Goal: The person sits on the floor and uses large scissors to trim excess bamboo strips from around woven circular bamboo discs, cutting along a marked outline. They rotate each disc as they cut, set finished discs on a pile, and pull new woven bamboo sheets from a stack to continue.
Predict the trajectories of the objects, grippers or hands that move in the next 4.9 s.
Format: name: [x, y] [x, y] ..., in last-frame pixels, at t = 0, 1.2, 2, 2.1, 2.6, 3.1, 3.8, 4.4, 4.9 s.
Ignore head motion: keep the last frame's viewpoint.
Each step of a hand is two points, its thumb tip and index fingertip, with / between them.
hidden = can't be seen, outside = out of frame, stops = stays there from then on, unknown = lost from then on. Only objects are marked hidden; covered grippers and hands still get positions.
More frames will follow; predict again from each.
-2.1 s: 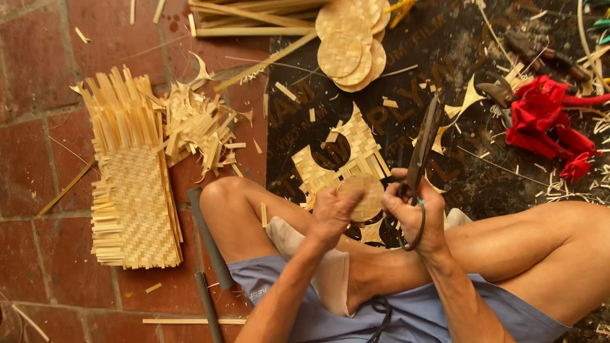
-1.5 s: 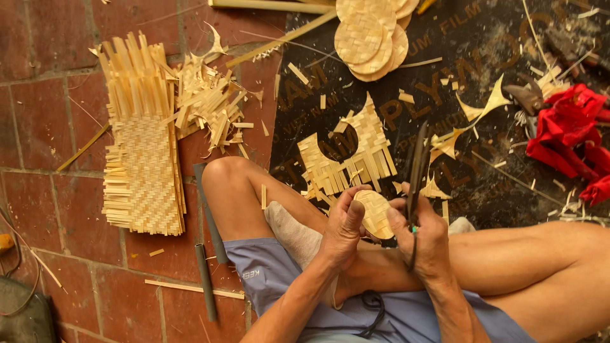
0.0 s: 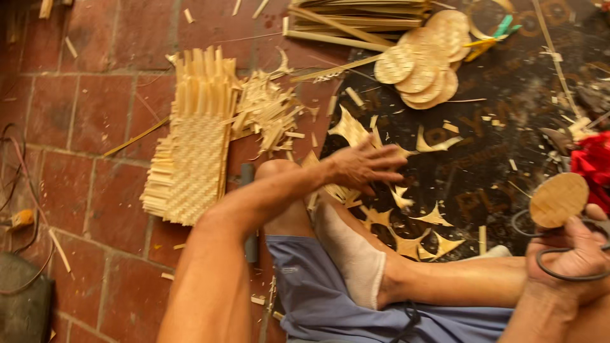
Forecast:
large black scissors: [572, 243] [586, 221] [554, 211] [554, 210] [500, 215] [501, 219] [491, 221] [469, 219] [488, 223]
round woven bamboo template disc: [559, 200] [529, 190] [495, 186] [495, 186] [476, 180] [480, 183] [466, 189] [461, 189] [465, 184]
fringed woven bamboo sheet: [193, 152] [193, 152] [193, 152] [193, 152] [190, 154] [180, 157] [182, 157] [42, 185] [227, 204]
woven bamboo scrap with round cutouts: [343, 152] [275, 121] [263, 113] [270, 122] [270, 122] [270, 122] [270, 122] [270, 122] hidden
left hand: [369, 199]/[403, 177] [281, 146]/[303, 128] [282, 148]/[278, 146] [266, 143]/[268, 142] [225, 211]/[182, 185] [173, 211]/[174, 204] [208, 208]/[180, 173] [34, 199]/[44, 203] [209, 245]/[223, 236]
right hand: [572, 221]/[592, 218] [550, 211]/[568, 198] [520, 200]/[539, 190] [519, 199]/[534, 187] [494, 189]/[493, 177] [497, 186]/[493, 176] [482, 188]/[495, 172] [465, 187]/[474, 171] [475, 216]/[487, 194]

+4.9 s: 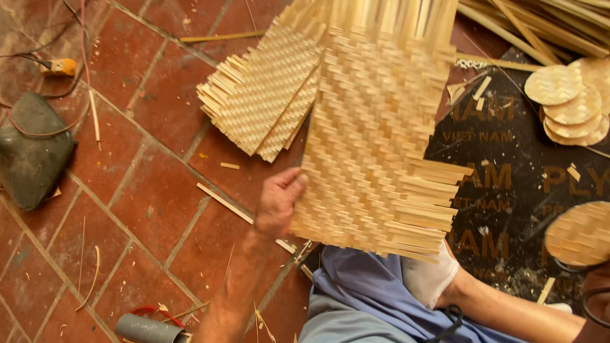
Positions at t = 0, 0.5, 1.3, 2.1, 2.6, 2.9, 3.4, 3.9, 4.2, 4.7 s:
large black scissors: [589, 281] [580, 272] [509, 250] outside [519, 227] [463, 167] [392, 169] [386, 176] stops
round woven bamboo template disc: [580, 234] [519, 236] [439, 255] outside [527, 238] [408, 205] [369, 212] [372, 208] stops
fringed woven bamboo sheet: [376, 143] [394, 180] [394, 180] [510, 129] [423, 193] [424, 208] [452, 199] [463, 211] [462, 212] [459, 206]
left hand: [306, 177]/[318, 174] [314, 219]/[316, 205] [336, 238]/[336, 211] [378, 100]/[392, 84] [413, 244]/[423, 249] [333, 253]/[347, 245] [339, 215]/[356, 214] [352, 217]/[360, 211] [352, 215]/[359, 210] [357, 219]/[361, 205]
right hand: [578, 269]/[601, 254] [551, 252]/[574, 235] [471, 257]/[486, 235] outside [551, 227]/[570, 201] [431, 193]/[439, 169] [386, 199]/[389, 175] [394, 199]/[393, 179] [393, 200]/[392, 177] [387, 204]/[391, 178]

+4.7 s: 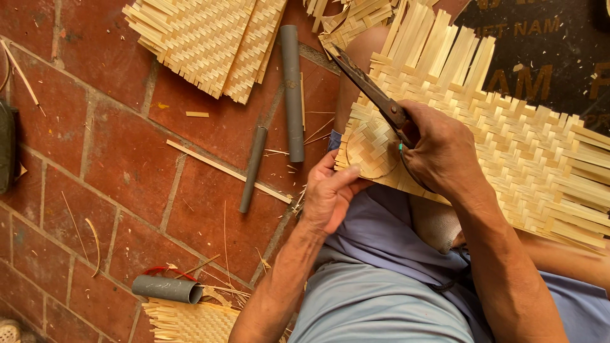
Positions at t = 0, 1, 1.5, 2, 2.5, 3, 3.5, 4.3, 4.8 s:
large black scissors: [393, 112] [395, 117] [553, 238] [573, 238] [572, 225] [574, 218] [559, 216] [559, 221] [580, 194]
round woven bamboo template disc: [373, 149] [376, 152] [543, 56] outside outside outside [595, 149] [590, 134] [574, 137]
fringed woven bamboo sheet: [486, 138] [511, 147] outside outside outside outside outside outside outside
left hand: [355, 166]/[358, 147] [379, 151]/[364, 127] [541, 69]/[525, 31] outside outside outside [598, 152]/[593, 127] [596, 133]/[593, 104] [581, 136]/[581, 101]
right hand: [391, 144]/[396, 110] [406, 141]/[412, 116] [505, 246]/[540, 214] [531, 239]/[574, 200] [536, 229]/[560, 201] [532, 241]/[544, 205] [521, 234]/[523, 216] [533, 260]/[517, 209] [564, 237]/[532, 194]

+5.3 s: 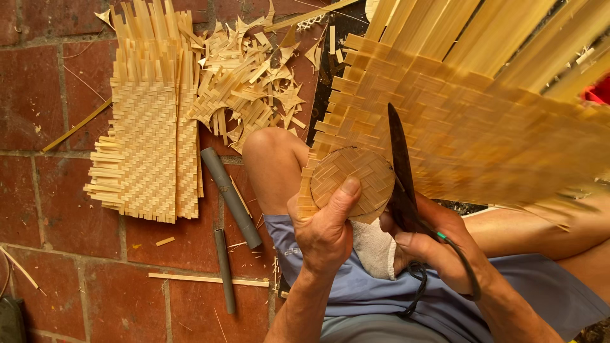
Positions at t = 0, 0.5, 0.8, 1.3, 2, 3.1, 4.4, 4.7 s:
large black scissors: [407, 200] [410, 192] [415, 186] [439, 186] [472, 170] [501, 183] [544, 180] [525, 183]
round woven bamboo template disc: [352, 184] [348, 181] [355, 176] [379, 180] [397, 157] [428, 178] [456, 201] [442, 193]
fringed woven bamboo sheet: [457, 124] [462, 122] [459, 109] [499, 122] [519, 110] [551, 132] [567, 122] outside
left hand: [349, 182]/[353, 164] [345, 180]/[348, 162] [354, 174]/[360, 159] [377, 181]/[385, 161] [399, 158]/[410, 137] [426, 190]/[442, 166] [468, 213]/[512, 158] [441, 204]/[462, 170]
right hand: [405, 238]/[387, 210] [411, 232]/[392, 210] [422, 223]/[400, 186] [445, 220]/[432, 203] [489, 203]/[458, 164] [527, 231]/[501, 161] [579, 221]/[518, 162] [556, 222]/[518, 182]

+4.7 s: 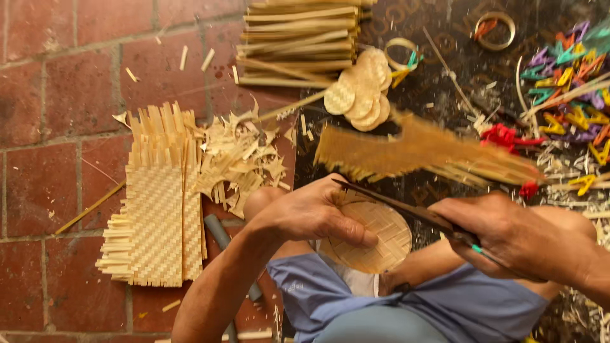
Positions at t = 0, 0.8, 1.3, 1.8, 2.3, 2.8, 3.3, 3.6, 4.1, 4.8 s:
large black scissors: [434, 221] [515, 170] [405, 207] [402, 215] [409, 218] [411, 218] [418, 224] [424, 226] [425, 229] [426, 233]
round woven bamboo template disc: [371, 235] [421, 168] [357, 182] [365, 189] [371, 195] [369, 203] [376, 213] [379, 218] [378, 229] [376, 241]
woven bamboo disc: [367, 238] [424, 158] [355, 176] [363, 183] [371, 189] [370, 197] [378, 207] [379, 214] [376, 225] [376, 237]
left hand: [368, 242]/[382, 220] [408, 186]/[417, 165] [360, 178]/[359, 166] [369, 186]/[369, 178] [375, 195]/[377, 184] [377, 204]/[380, 193] [384, 214]/[387, 201] [386, 220]/[390, 208] [385, 235]/[391, 222] [382, 248]/[390, 240]
right hand: [455, 244]/[430, 221] [442, 180]/[470, 158] [389, 218]/[393, 190] [388, 236]/[386, 216] [401, 246]/[393, 222] [408, 248]/[396, 224] [420, 253]/[408, 233] [433, 252]/[414, 227] [441, 252]/[413, 220] [445, 259]/[417, 228]

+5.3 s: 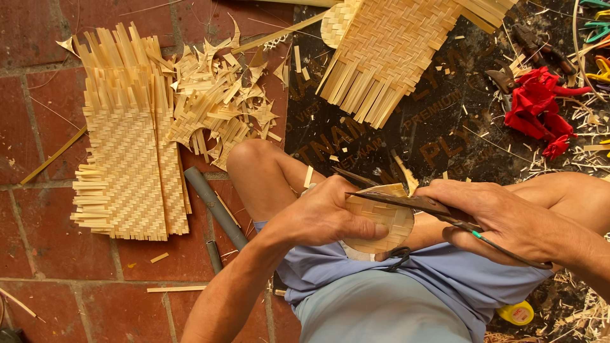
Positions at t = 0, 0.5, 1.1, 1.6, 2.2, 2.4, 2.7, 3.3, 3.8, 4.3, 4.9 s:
large black scissors: [434, 207] [433, 204] [432, 195] [428, 203] [442, 224] [442, 221] [439, 176] [423, 164] [482, 170] [502, 185] [540, 157]
round woven bamboo template disc: [378, 221] [377, 214] [376, 199] [376, 215] [381, 238] [378, 239] [373, 201] [386, 169] [441, 180] [454, 190] [465, 156]
fringed woven bamboo sheet: [396, 43] [396, 43] [396, 43] [396, 43] [396, 43] [396, 43] [396, 43] [396, 43] [396, 43] outside [322, 121]
woven bamboo disc: [378, 218] [379, 211] [376, 198] [376, 214] [383, 238] [380, 239] [373, 201] [377, 182] [335, 38] [355, 30] [355, 30]
left hand: [382, 234]/[391, 211] [381, 224]/[389, 196] [382, 206]/[389, 184] [378, 227]/[390, 201] [380, 249]/[376, 232] [373, 250]/[375, 232] [379, 209]/[378, 197] [357, 155]/[387, 160] [335, 12]/outside outside [281, 152]/[284, 140]
right hand: [449, 235]/[422, 202] [449, 229]/[414, 192] [439, 223]/[413, 188] [445, 226]/[420, 187] [484, 248]/[440, 196] [478, 240]/[444, 198] [415, 205]/[415, 170] [408, 174]/[401, 162] [458, 178]/[456, 161] [472, 196]/[480, 176] [492, 171]/[503, 142]

